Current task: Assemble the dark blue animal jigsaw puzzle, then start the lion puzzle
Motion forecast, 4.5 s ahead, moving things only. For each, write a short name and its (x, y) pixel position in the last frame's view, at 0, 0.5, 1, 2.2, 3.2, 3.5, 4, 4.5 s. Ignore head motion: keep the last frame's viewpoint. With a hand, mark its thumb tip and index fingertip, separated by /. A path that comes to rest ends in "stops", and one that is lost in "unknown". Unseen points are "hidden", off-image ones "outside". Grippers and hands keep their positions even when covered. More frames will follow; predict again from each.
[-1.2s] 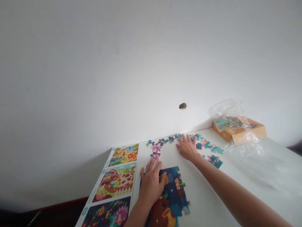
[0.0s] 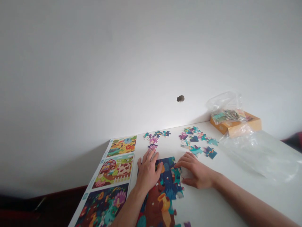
dark teal puzzle piece: (177, 174) (180, 194) (180, 211) (180, 209) stops
left hand: (159, 162)/(159, 154) (159, 162)/(160, 154) (159, 163)/(160, 154) (173, 202)/(177, 197) (172, 201)/(178, 196) (172, 201)/(179, 179) (173, 204)/(178, 174) (174, 203)/(178, 173)
right hand: (183, 183)/(175, 170) (189, 203)/(182, 193) (190, 225)/(182, 211) (186, 213)/(182, 208) (198, 212)/(181, 220) (197, 207)/(180, 218) (198, 164)/(191, 166) (190, 154)/(186, 145)

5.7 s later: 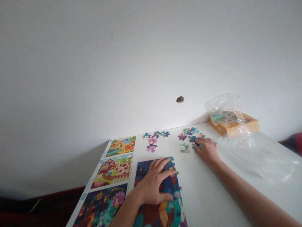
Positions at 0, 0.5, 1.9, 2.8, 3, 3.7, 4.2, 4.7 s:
purple, white and teal puzzle piece: (146, 136) (146, 136) (146, 136) (153, 136) (170, 151) (173, 168) stops
pink puzzle piece with navy edge: (151, 148) (151, 148) (159, 151) (163, 149) stops
left hand: (172, 203)/(176, 173) (172, 194)/(175, 171) (161, 165)/(156, 151) (161, 165)/(159, 152) (161, 164)/(159, 152) (171, 179)/(172, 165) (171, 179)/(170, 165) (169, 176)/(170, 164)
right hand: (195, 144)/(194, 142) (186, 153)/(185, 151) (168, 150)/(166, 149) (157, 138)/(156, 135) (171, 149)/(167, 148) (176, 164)/(173, 159) unknown

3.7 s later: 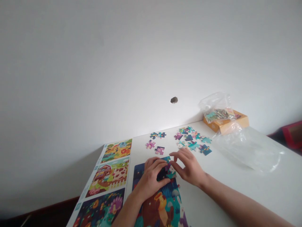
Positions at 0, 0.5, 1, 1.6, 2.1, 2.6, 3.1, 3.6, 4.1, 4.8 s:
purple, white and teal puzzle piece: (170, 168) (171, 169) (170, 169) (166, 163) stops
turquoise striped puzzle piece: (193, 146) (193, 146) (193, 146) (193, 146) (189, 154) (184, 166) (184, 166) (184, 166) (184, 166) (183, 158)
left hand: (169, 180)/(169, 165) (169, 180)/(168, 166) (167, 177)/(167, 165) (163, 169)/(164, 158) (162, 168)/(163, 156) (162, 168)/(163, 156) (161, 168)/(163, 156) (161, 168)/(163, 156) (161, 168)/(164, 157) (159, 165)/(163, 157)

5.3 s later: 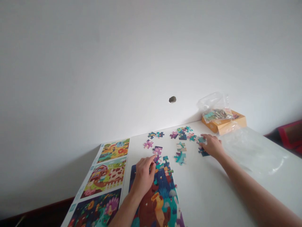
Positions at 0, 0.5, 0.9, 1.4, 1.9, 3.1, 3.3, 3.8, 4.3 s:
light teal puzzle piece with rabbit ears: (201, 140) (189, 160) (186, 194) (184, 202) (184, 202) (184, 200) stops
left hand: (154, 163)/(158, 156) (166, 184)/(169, 167) (164, 181)/(170, 181) (164, 193)/(179, 203) (162, 195)/(181, 207) (162, 196)/(181, 207) (163, 195)/(183, 206) (161, 196)/(182, 207) (161, 198)/(181, 209)
right hand: (201, 143)/(201, 136) (189, 156)/(188, 153) (184, 187)/(181, 183) (183, 196)/(179, 192) (183, 194)/(179, 191) (183, 190)/(181, 183) (186, 179)/(186, 176) (192, 175)/(189, 172) (195, 181)/(195, 176)

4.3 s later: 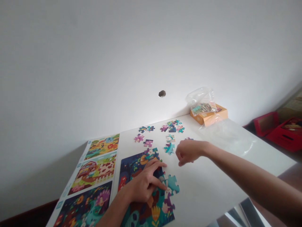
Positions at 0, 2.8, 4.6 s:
right hand: (182, 167)/(182, 164) outside/(234, 218) unknown

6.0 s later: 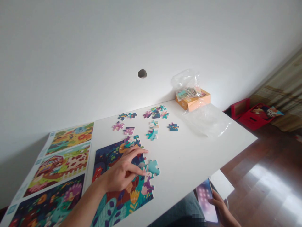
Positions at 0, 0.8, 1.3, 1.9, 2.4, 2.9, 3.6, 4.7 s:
smartphone: (206, 201) (207, 200) (207, 201) (207, 201) (212, 204) (211, 204) hidden hidden
right hand: (210, 200)/(203, 185) (211, 201)/(204, 186) (212, 203)/(203, 186) (212, 202)/(204, 185) (216, 205)/(208, 188) (217, 207)/(210, 188) unknown

